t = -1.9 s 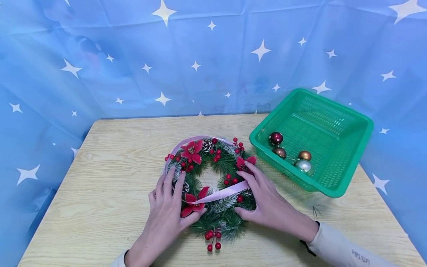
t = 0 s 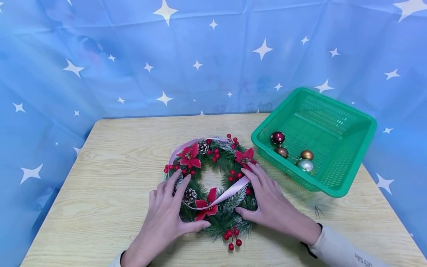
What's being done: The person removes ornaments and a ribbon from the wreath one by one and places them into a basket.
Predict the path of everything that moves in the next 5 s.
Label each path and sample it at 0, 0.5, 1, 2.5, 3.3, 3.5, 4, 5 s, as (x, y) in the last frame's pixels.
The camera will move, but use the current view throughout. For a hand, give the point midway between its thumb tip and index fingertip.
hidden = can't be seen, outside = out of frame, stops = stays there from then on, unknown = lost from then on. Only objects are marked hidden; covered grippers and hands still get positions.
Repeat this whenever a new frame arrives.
pale pink ribbon: (223, 197) (223, 197) (223, 197) (218, 209) (237, 205) (239, 201) (251, 178) (275, 156)
left hand: (205, 198) (198, 188) (201, 191) (207, 195) (206, 195) stops
right hand: (244, 188) (247, 182) (249, 182) (225, 209) (254, 210) (263, 208) (287, 188) (325, 147)

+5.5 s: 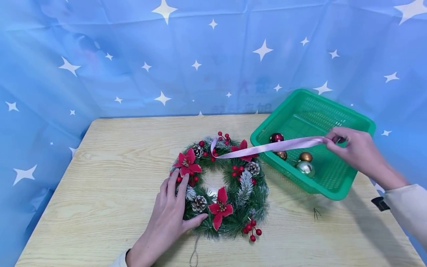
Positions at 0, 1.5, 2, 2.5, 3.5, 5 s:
pale pink ribbon: (275, 147) (287, 147) (282, 148) (270, 144) (244, 137) (289, 145)
right hand: (331, 143) (335, 147) (307, 143) (279, 152) (254, 141) (311, 144)

